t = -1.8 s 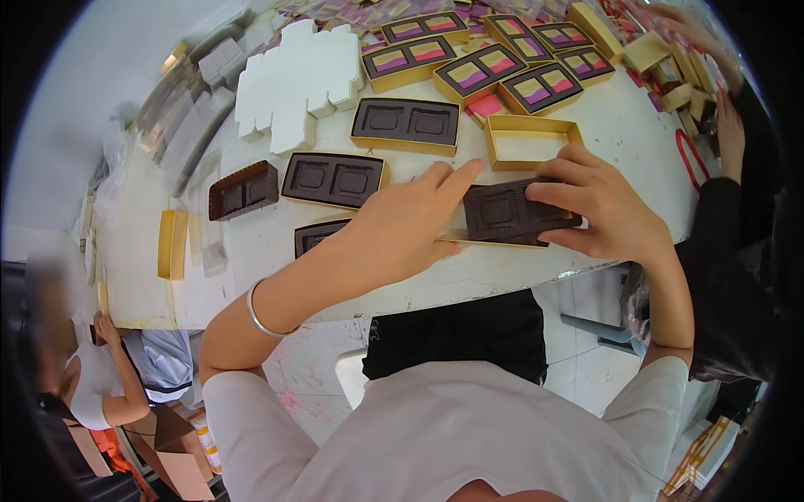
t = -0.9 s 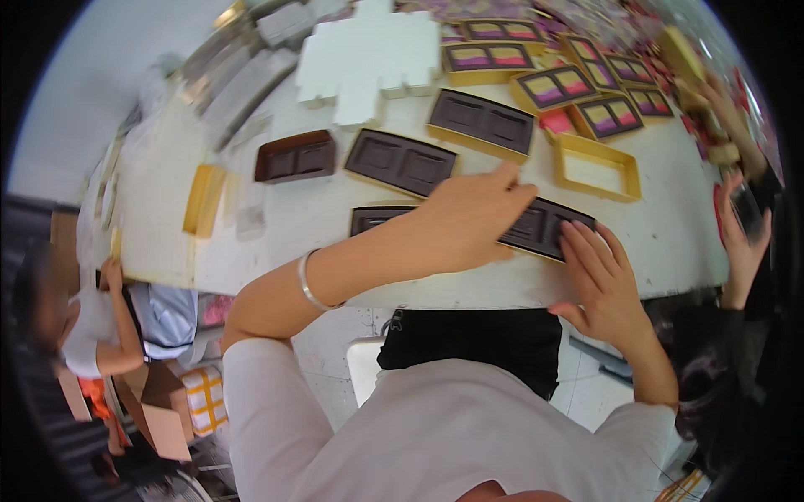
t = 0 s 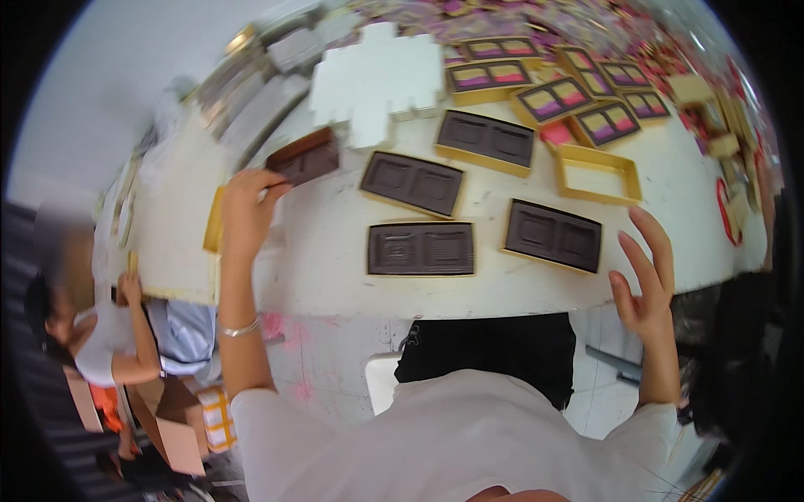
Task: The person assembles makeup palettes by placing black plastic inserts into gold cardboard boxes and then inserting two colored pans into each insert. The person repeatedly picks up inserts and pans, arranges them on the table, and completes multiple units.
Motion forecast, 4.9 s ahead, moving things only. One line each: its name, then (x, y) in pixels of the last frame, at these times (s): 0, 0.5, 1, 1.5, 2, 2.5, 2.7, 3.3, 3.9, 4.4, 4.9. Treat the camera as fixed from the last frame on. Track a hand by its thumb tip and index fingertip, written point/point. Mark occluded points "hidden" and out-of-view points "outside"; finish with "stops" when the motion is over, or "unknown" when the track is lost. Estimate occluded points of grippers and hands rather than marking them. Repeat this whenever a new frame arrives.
black plastic insert: (303, 157) (608, 188) (630, 177) (586, 186) (577, 186) (589, 194) stops
gold cardboard box: (598, 174) (596, 180) (594, 185) (586, 199) (577, 196) (587, 198) stops
pink and gold pan: (558, 132) (558, 132) (558, 132) (558, 132) (558, 132) (555, 137) (565, 140) (602, 154) (598, 203) (609, 199) (609, 199)
pink and gold pan: hidden hidden hidden hidden hidden hidden hidden hidden (556, 140) (549, 141) (579, 137)
left hand: (284, 189)/(279, 185) (571, 148)/(585, 172) (589, 174)/(575, 125) (553, 210)/(561, 155) (558, 211)/(561, 164) (514, 164)/(521, 125) (499, 162)/(499, 130) (590, 147)/(587, 128) (554, 233)/(571, 185) (508, 281)/(544, 224) (505, 265)/(539, 211)
right hand: (611, 270)/(618, 233) (635, 231)/(639, 189) (659, 211)/(655, 178) (635, 215)/(621, 189) (616, 224)/(615, 199) (578, 158)/(570, 139) (558, 145)/(559, 142) (598, 175)/(605, 129) (605, 215)/(602, 199) (563, 155)/(557, 140) (578, 165)/(569, 144)

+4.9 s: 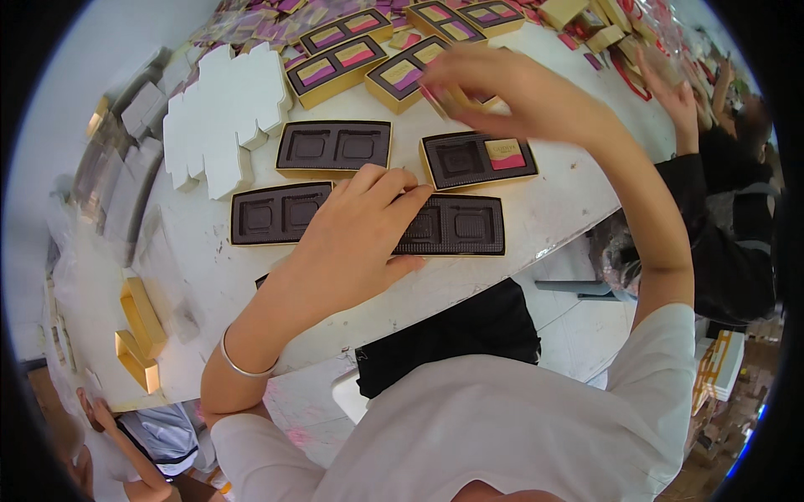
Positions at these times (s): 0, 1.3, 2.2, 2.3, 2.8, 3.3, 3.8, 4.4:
pink and gold pan: (447, 97) (480, 217) stops
left hand: (412, 263)/(426, 193) (422, 263)/(429, 190) (374, 218)/(355, 157) (360, 211)/(343, 150) (340, 108)/(386, 105) (385, 10)/(433, 31) (289, 81)/(364, 70) (278, 184)/(309, 182)
right hand: (456, 126)/(439, 106) (520, 139)/(511, 124) (508, 12)/outside (511, 4)/outside (489, 5)/outside outside outside (395, 188)/(350, 107)

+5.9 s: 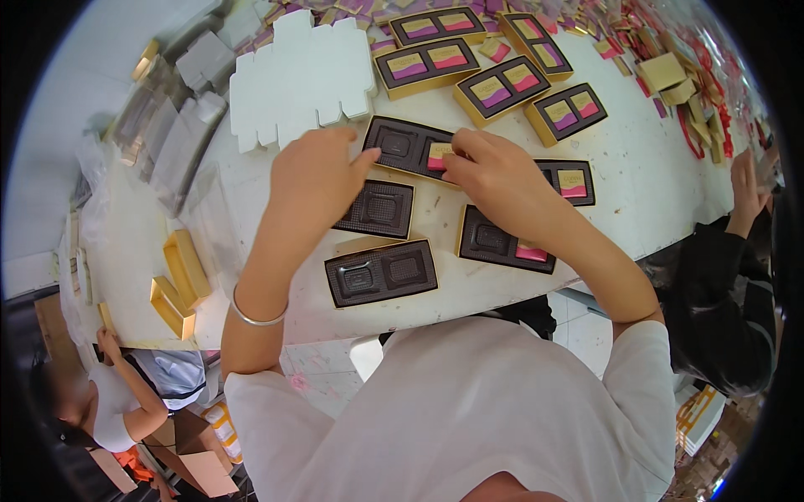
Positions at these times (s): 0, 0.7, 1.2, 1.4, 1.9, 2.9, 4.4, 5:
gold box with black insert: (417, 149) (433, 135) stops
gold box with black insert: (374, 210) (374, 210) (374, 210) (369, 208) (359, 204) (381, 194) stops
pink and gold pan: (441, 157) (467, 132) stops
pink and gold pan: hidden hidden (423, 178) (396, 223) (387, 206) (403, 191) stops
pink and gold pan: hidden (352, 213) (343, 249) (340, 264) (344, 266) (351, 269) (402, 268) (402, 268)
purple and gold pan: hidden hidden hidden hidden hidden (324, 267) (429, 141) (407, 128)
left hand: (373, 150)/(349, 144) (342, 114)/(388, 132) (380, 171)/(406, 179) (377, 195)/(401, 172) (326, 218)/(307, 177) (289, 215)/(323, 195) (382, 189)/(352, 118) (404, 221)/(391, 154)
right hand: (460, 175)/(454, 163) (436, 169)/(432, 143) (425, 203)/(413, 167) (400, 245)/(377, 214) (405, 225)/(403, 216) (384, 287)/(362, 264) (443, 161)/(423, 129) (393, 142)/(394, 134)

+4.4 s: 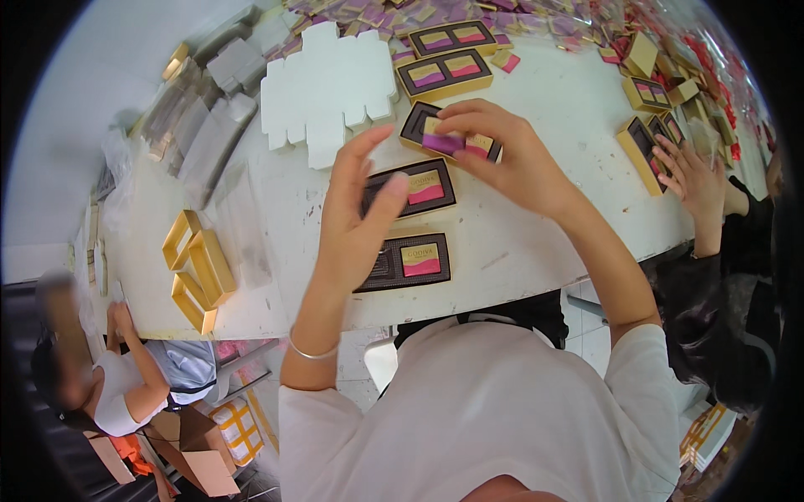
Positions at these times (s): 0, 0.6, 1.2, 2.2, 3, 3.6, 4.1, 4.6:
purple and gold pan: (443, 137) (418, 132) (447, 121) stops
purple and gold pan: hidden hidden hidden hidden hidden (528, 256) (545, 206) (583, 166)
left hand: (402, 177)/(376, 118) (422, 219)/(410, 157) (407, 192)/(402, 127) (493, 268)/(481, 176) (437, 125)/(487, 125) (507, 152)/(537, 162) (539, 226)/(532, 226) (535, 234)/(534, 195)
right hand: (458, 160)/(439, 131) (412, 147)/(414, 140) (544, 112)/(556, 89) (488, 20)/outside (528, 167)/(504, 158) (533, 249)/(521, 223) (567, 234)/(590, 168) (579, 182)/(588, 147)

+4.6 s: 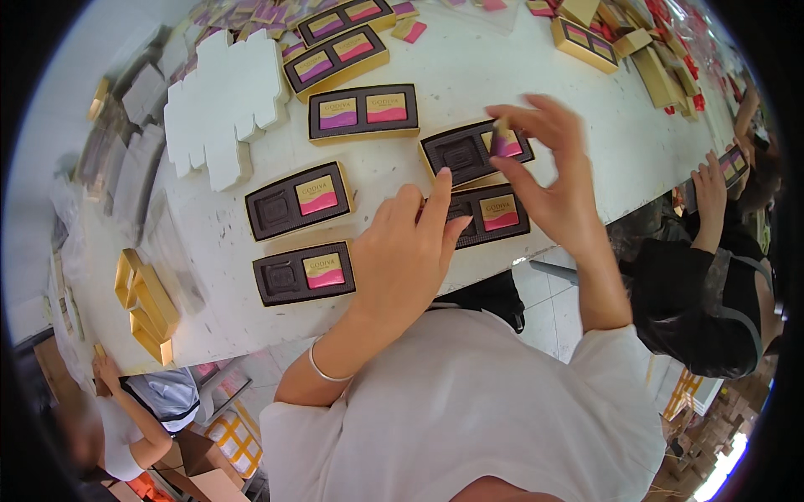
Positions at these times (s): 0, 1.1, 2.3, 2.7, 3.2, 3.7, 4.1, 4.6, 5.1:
gold box with black insert: (299, 201) (299, 201) (299, 201) (299, 201) (299, 201) (299, 201) (299, 201) (299, 201) (440, 130)
gold box with black insert: (305, 272) (305, 272) (305, 272) (305, 272) (305, 272) (305, 272) (305, 272) (305, 272) (459, 204)
purple and gold pan: (501, 138) (461, 157) stops
purple and gold pan: hidden (439, 211) (453, 229) (442, 230) (429, 237) stops
purple and gold pan: hidden (414, 254) (385, 291) (288, 287) (291, 277) (267, 228) (282, 207) (417, 134) (417, 134)
left hand: (455, 222)/(448, 179) (395, 181)/(443, 171) (422, 267)/(417, 249) (240, 235)/(273, 241) (225, 275)/(263, 223) (238, 249)/(216, 208) (319, 276)/(269, 219) (322, 271)/(278, 221) (461, 213)/(424, 149)
right hand: (502, 157)/(507, 114) (446, 242)/(448, 204) (465, 244)/(452, 231) (458, 235)/(446, 223) (312, 282)/(291, 258) (284, 247)/(256, 232) (293, 218)/(291, 212) (362, 229)/(346, 177) (491, 62)/(479, 41)

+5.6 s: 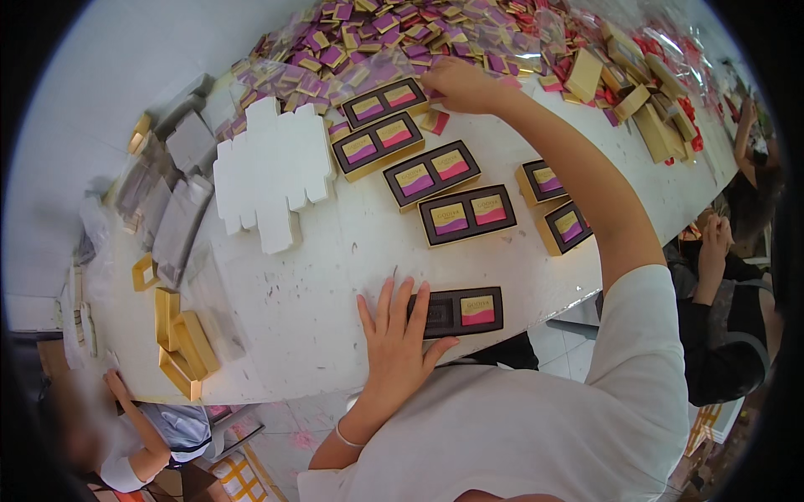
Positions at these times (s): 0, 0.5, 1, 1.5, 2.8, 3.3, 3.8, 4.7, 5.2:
gold box with black insert: (431, 174) (431, 174) (431, 174) (431, 174) (489, 157) hidden hidden hidden hidden
gold box with black insert: (467, 215) (467, 215) (467, 215) (467, 215) (552, 188) hidden hidden hidden hidden
gold box with black insert: (455, 312) (462, 298) (450, 296) (461, 294) (497, 248) hidden hidden hidden hidden
filled gold palette box: (377, 146) (377, 146) (377, 146) (377, 146) (442, 137) hidden hidden hidden hidden
filled gold palette box: (384, 103) (384, 103) (384, 103) (384, 103) (423, 106) hidden hidden hidden hidden
purple and gold pan: hidden (506, 198) (465, 308) (449, 312) hidden hidden hidden hidden hidden
empty gold cardboard box: (146, 271) (146, 271) (146, 271) (146, 271) (146, 271) (146, 271) (146, 271) (152, 252) (127, 290)
empty gold cardboard box: (193, 344) (193, 344) (193, 344) (193, 344) (193, 344) (193, 344) (190, 332) (199, 322) (204, 348)
empty gold cardboard box: (178, 374) (178, 374) (178, 374) (178, 374) (178, 374) (178, 374) (178, 374) (167, 354) (156, 354)
left hand: (452, 340)/(424, 287) (447, 331)/(414, 278) (452, 324)/(423, 275) (451, 326)/(423, 298) (461, 169)/(431, 126) (600, 166)/(578, 107) (199, 311)/(175, 307) (197, 317)/(182, 306) (183, 336)/(178, 329)
right hand: (434, 97)/(429, 88) (538, 199)/(490, 159) (473, 298)/(446, 279) (465, 327)/(459, 310) (476, 251)/(486, 200) (610, 170)/(611, 142) (427, 200)/(399, 167) (177, 245)/(173, 240) (159, 275)/(160, 269)

